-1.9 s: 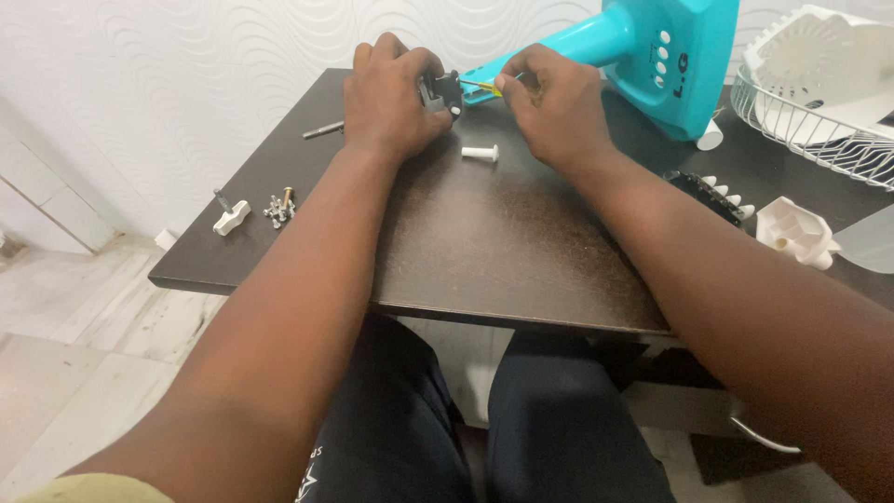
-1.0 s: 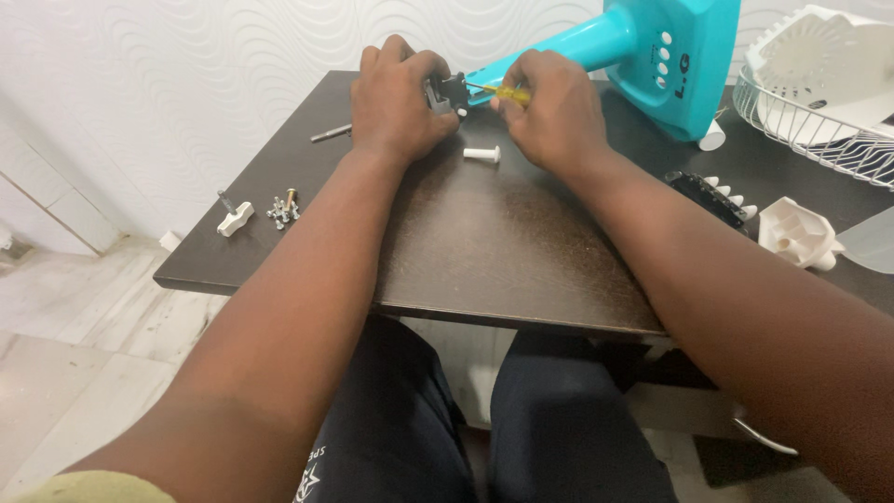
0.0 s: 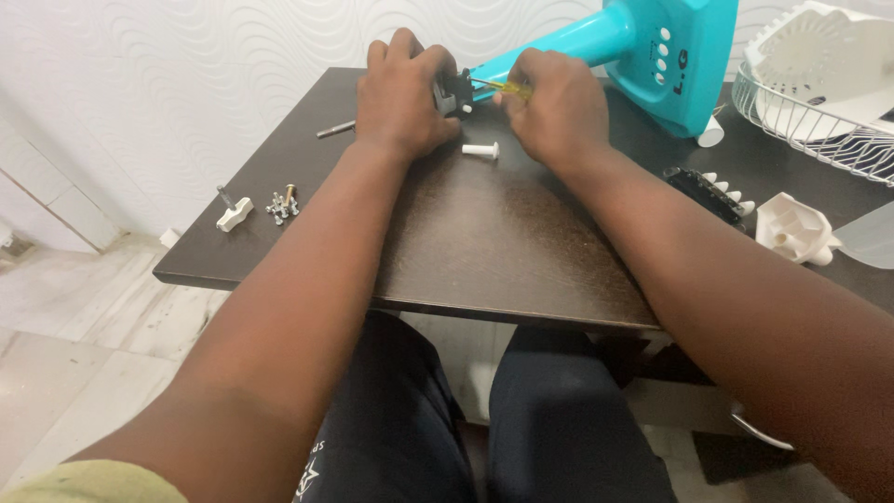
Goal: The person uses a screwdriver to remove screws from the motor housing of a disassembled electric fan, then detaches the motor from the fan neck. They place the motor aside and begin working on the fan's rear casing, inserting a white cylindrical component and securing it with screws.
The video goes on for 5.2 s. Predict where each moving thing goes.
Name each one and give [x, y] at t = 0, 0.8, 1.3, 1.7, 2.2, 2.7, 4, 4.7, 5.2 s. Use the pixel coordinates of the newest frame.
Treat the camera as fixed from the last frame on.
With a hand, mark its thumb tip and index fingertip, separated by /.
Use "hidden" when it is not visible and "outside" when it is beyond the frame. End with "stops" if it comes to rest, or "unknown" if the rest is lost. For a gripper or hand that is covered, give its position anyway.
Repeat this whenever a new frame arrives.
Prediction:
yellow-handled screwdriver: [507, 88] [508, 93] [510, 89] [510, 87] [513, 88] [498, 87] [522, 88] stops
left hand: [450, 124]/[447, 77] [447, 121]/[447, 69] [445, 116]/[451, 67] [453, 126]/[447, 67] [456, 117]/[452, 69] [457, 117]/[455, 77] [462, 115]/[453, 67] stops
right hand: [496, 94]/[519, 89] [502, 101]/[520, 86] [503, 96]/[519, 86] [499, 90]/[515, 82] [499, 92]/[516, 84] [502, 83]/[525, 114] [507, 93]/[526, 82] [513, 95]/[530, 84] [514, 98]/[534, 81]

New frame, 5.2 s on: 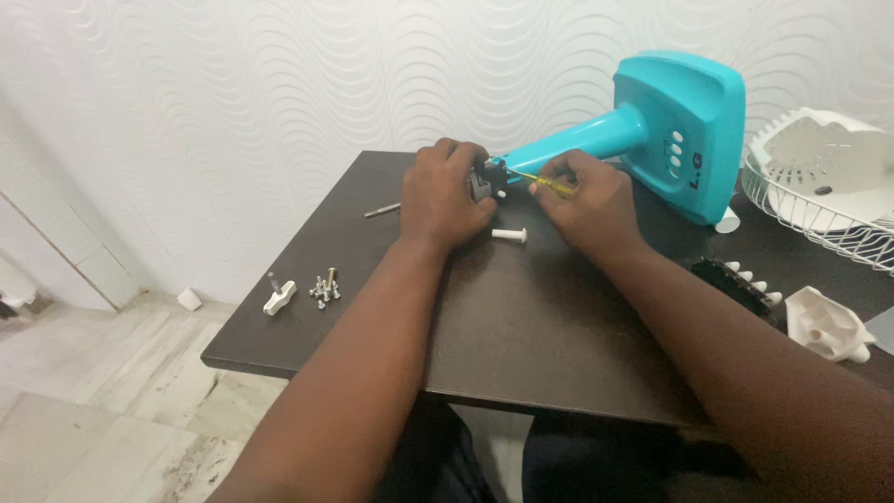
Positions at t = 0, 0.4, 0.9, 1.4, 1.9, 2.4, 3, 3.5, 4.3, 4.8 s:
left hand: [487, 199]/[482, 158] [490, 205]/[484, 163] [489, 207]/[482, 163] [491, 205]/[483, 158] [463, 158]/[424, 165] [473, 163]/[434, 176] [470, 159]/[427, 170] [481, 165]/[433, 176] [480, 164]/[433, 182] [492, 172]/[438, 184]
right hand: [533, 186]/[551, 172] [531, 179]/[547, 181] [541, 185]/[550, 179] [538, 185]/[553, 173] [537, 184]/[548, 170] [537, 175]/[548, 196] [532, 186]/[551, 175] [530, 179]/[543, 177] stops

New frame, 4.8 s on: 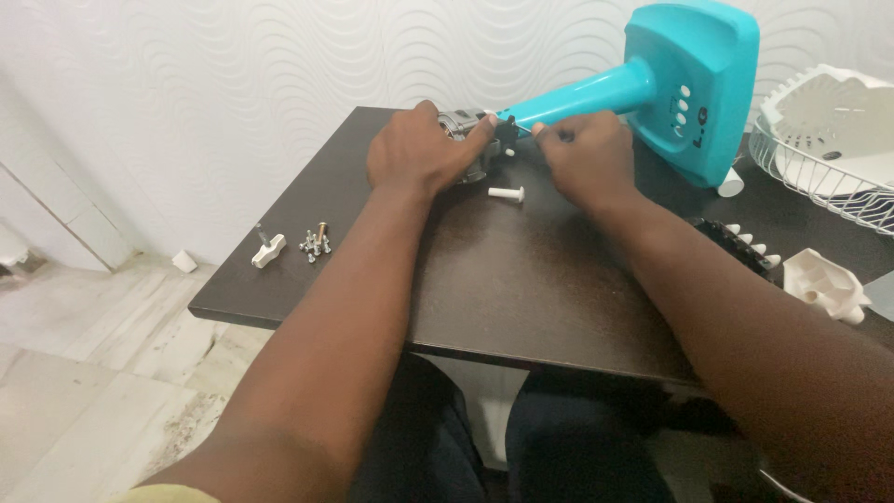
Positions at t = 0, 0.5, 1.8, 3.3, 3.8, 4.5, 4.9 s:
right hand: [533, 127]/[543, 134] [535, 134]/[553, 125] [533, 130]/[556, 139] [541, 140]/[556, 129] [540, 135]/[549, 119] [538, 133]/[549, 121] [537, 131]/[539, 154]

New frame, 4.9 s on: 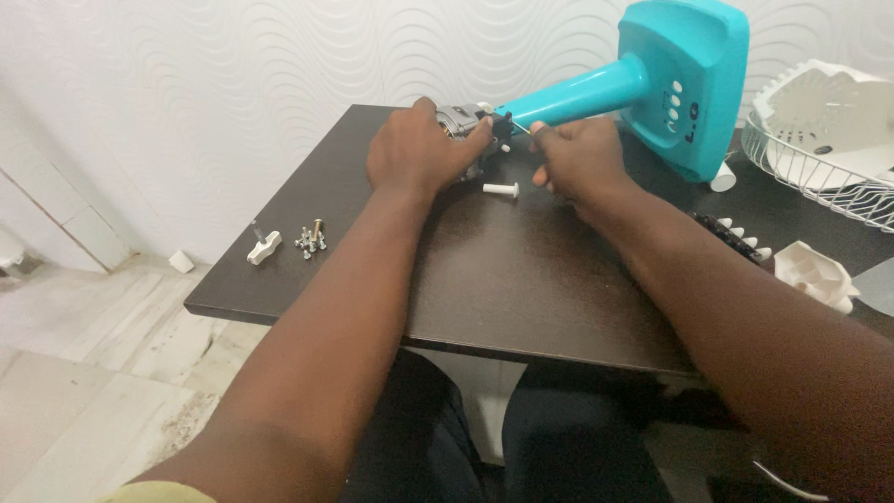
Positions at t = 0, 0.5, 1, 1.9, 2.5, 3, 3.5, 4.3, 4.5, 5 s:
yellow-handled screwdriver: [529, 133] [538, 129] [527, 129] [540, 129] [538, 131] [533, 130] [538, 128] [545, 144] [536, 127] [532, 129]
right hand: [532, 129]/[534, 152] [533, 135]/[542, 126] [531, 131]/[537, 139] [532, 136]/[539, 123] [527, 131]/[536, 125] [539, 131]/[538, 142] [537, 133]/[544, 123] [542, 129]/[529, 146] [539, 129]/[543, 143] [536, 132]/[544, 134]

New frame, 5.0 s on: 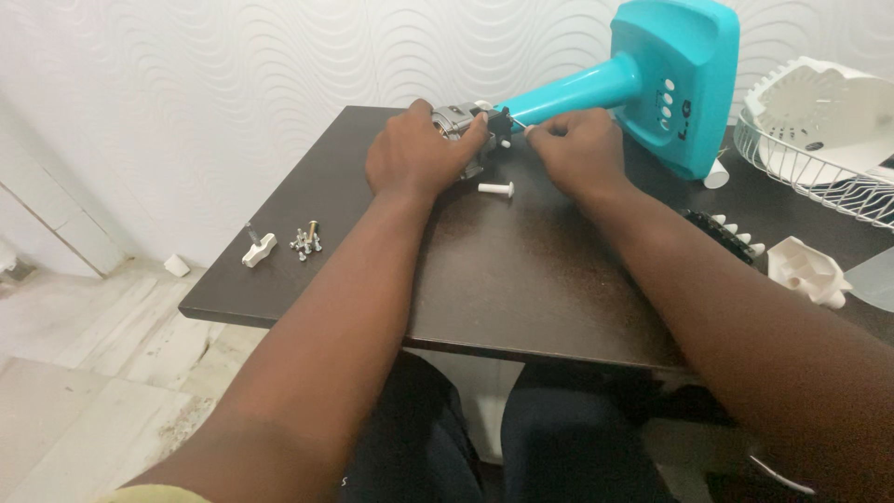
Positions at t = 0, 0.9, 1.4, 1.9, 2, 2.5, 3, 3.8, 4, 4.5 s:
yellow-handled screwdriver: [527, 129] [531, 134] [541, 145] [532, 132] [543, 126] [543, 129] [541, 136] [539, 138] [546, 128] [541, 129]
left hand: [483, 125]/[433, 136] [490, 132]/[435, 134] [485, 129]/[434, 125] [482, 126]/[433, 123] [483, 128]/[433, 119] [488, 142]/[438, 110] [481, 151]/[445, 101] [469, 171]/[442, 100] [466, 170]/[443, 100] [466, 172]/[457, 101]
right hand: [531, 132]/[539, 134] [534, 132]/[542, 150] [533, 124]/[530, 149] [522, 142]/[547, 166] [527, 132]/[543, 158] [518, 142]/[521, 127] [514, 152]/[519, 126] [509, 161]/[520, 139] [509, 150]/[521, 125] [497, 143]/[509, 125]

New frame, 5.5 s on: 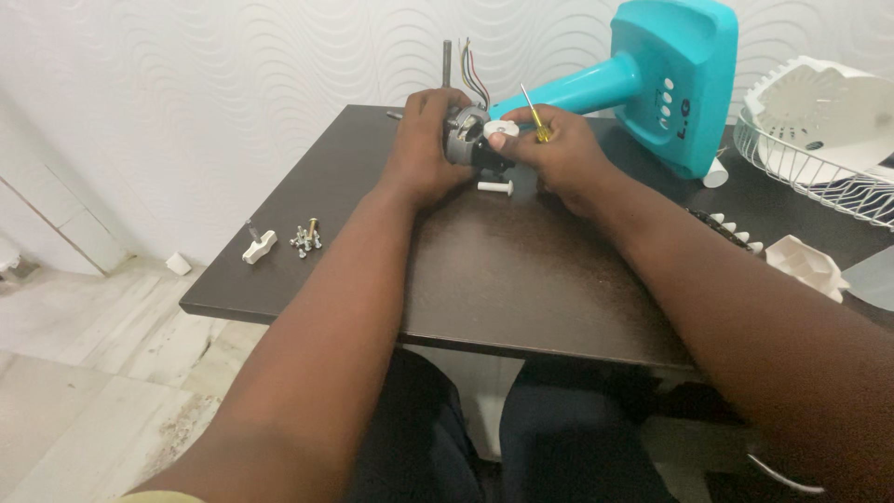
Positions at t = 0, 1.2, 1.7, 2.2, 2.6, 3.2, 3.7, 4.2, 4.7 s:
yellow-handled screwdriver: [539, 126] [537, 128] [535, 129] [536, 129] [536, 129] [536, 129] [536, 133] [518, 155] [512, 156]
grey fan motor with black gearbox: [465, 136] [448, 125] [447, 124] [448, 125] [447, 122] [439, 121] stops
left hand: [477, 166]/[463, 102] [458, 161]/[436, 88] [460, 139]/[432, 84] [457, 143]/[431, 89] [455, 141]/[429, 87] [453, 147]/[392, 81] [460, 197]/[378, 139] [460, 219]/[425, 203] [419, 234]/[412, 234]
right hand: [495, 142]/[500, 125] [499, 143]/[505, 135] [499, 145]/[505, 138] [498, 143]/[502, 136] [501, 142]/[505, 137] [501, 144]/[506, 138] [504, 147]/[508, 146] [498, 186]/[512, 180] [495, 172]/[507, 175]

